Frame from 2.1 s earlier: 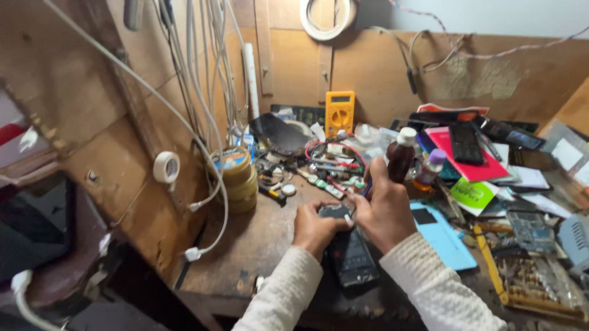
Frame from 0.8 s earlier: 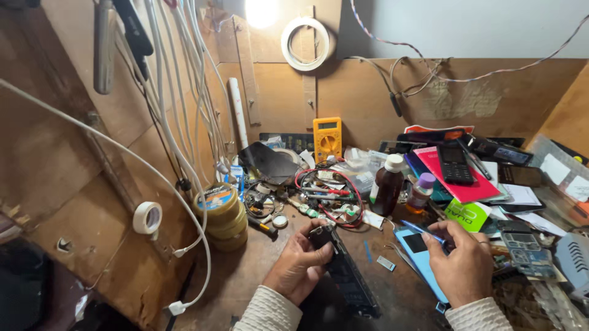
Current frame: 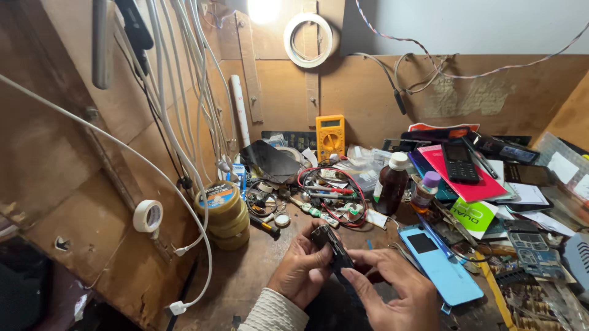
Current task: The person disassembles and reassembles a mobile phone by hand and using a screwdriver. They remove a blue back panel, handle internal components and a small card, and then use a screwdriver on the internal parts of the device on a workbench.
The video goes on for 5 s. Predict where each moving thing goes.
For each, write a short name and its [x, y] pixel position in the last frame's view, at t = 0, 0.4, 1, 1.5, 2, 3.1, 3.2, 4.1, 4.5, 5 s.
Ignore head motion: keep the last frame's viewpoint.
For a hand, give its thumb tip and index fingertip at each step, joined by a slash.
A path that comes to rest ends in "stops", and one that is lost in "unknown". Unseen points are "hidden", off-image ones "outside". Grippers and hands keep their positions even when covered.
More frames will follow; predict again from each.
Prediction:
blue screwdriver: [434, 235] [434, 235] [437, 235] [424, 220] [413, 251] [387, 259] [388, 259] [392, 248] [387, 244] [378, 251]
right hand: [348, 273]/[351, 254] [338, 275]/[349, 250] [447, 230]/[452, 230] [425, 224]/[438, 223] [400, 257]/[402, 248] [384, 260]/[388, 250] [379, 267]/[385, 259] [370, 242]/[372, 240] [363, 241]/[366, 239] [358, 248]/[361, 245]

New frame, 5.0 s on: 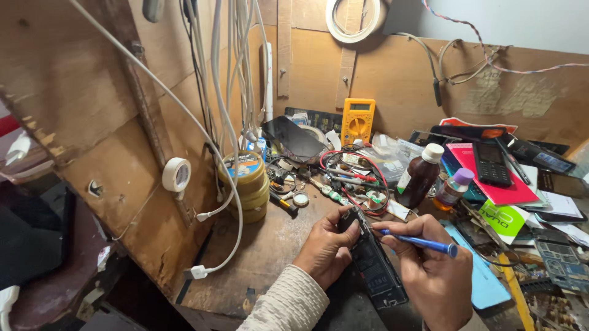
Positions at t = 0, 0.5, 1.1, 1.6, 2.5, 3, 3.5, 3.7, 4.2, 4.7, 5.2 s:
blue screwdriver: [417, 241] [411, 245] [426, 242] [423, 246] [442, 214] [403, 214] [400, 212] [399, 215] [400, 215] [423, 227] [438, 237]
left hand: [359, 225]/[360, 209] [358, 223]/[359, 210] [360, 219]/[362, 208] [366, 221]/[365, 211] [356, 217]/[361, 209] [359, 219]/[364, 210] [360, 219]/[363, 210] [361, 221]/[364, 212] [362, 222]/[365, 213] [351, 219]/[355, 209] [349, 217]/[353, 207]
right hand: [388, 237]/[393, 234] [388, 238]/[388, 233] [397, 235]/[401, 233] [394, 237]/[399, 236] [424, 212]/[413, 217] [382, 224]/[379, 227] [381, 224]/[378, 225] [381, 225]/[378, 225] [379, 226]/[377, 228] [416, 231]/[400, 235] [442, 241]/[449, 230]

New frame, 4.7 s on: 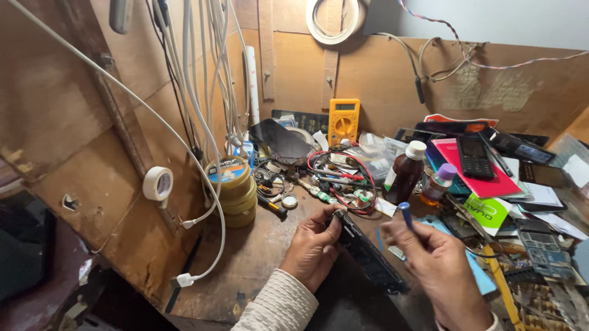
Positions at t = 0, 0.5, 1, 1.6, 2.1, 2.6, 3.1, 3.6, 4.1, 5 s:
blue screwdriver: [409, 223] [431, 231] [412, 238] stops
small flat metal blade: [397, 252] [397, 252] [393, 238] [355, 212] [349, 210] [353, 211] [357, 211] [355, 209] [359, 204] [373, 206]
left hand: [338, 220]/[342, 209] [336, 218]/[340, 208] [335, 215]/[338, 205] [336, 215]/[341, 205] [339, 214]/[344, 202] [338, 214]/[343, 204] [338, 213]/[343, 202] [337, 212]/[341, 201] [345, 209]/[350, 199] [349, 207]/[352, 197]
right hand: [401, 228]/[387, 233] [427, 236]/[434, 225] [400, 238]/[406, 240] [368, 217]/[368, 211] [362, 212]/[356, 208] [353, 209]/[348, 202] [367, 216]/[359, 204] [364, 208]/[363, 205] [362, 203]/[367, 199] [381, 201]/[381, 198]

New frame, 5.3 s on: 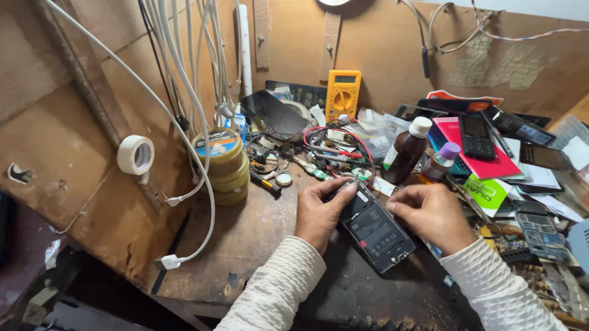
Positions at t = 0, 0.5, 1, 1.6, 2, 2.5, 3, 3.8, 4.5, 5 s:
small flat metal blade: [390, 201] [376, 186] [377, 185] hidden hidden hidden hidden hidden hidden hidden
right hand: [392, 205]/[394, 203] [382, 189]/[378, 189] [379, 190]/[375, 192] [371, 191]/[376, 194] [373, 195]/[376, 192] [366, 198]/[375, 198] [366, 200]/[381, 200] [372, 191]/[371, 193] [375, 228]/[379, 215] [378, 230]/[382, 217]

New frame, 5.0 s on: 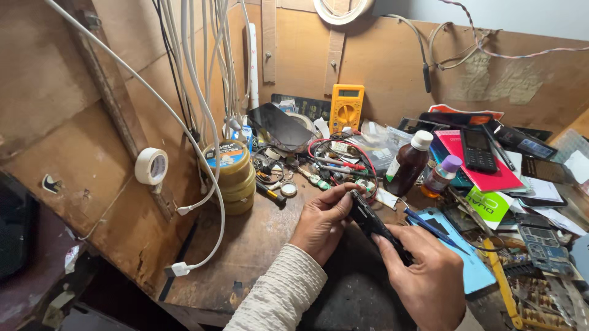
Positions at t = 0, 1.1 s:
black smartphone with back removed: [378, 229] [345, 209]
left hand: [348, 196]/[358, 187] [343, 205]/[344, 204]
right hand: [380, 240]/[384, 227] [394, 244]/[401, 232]

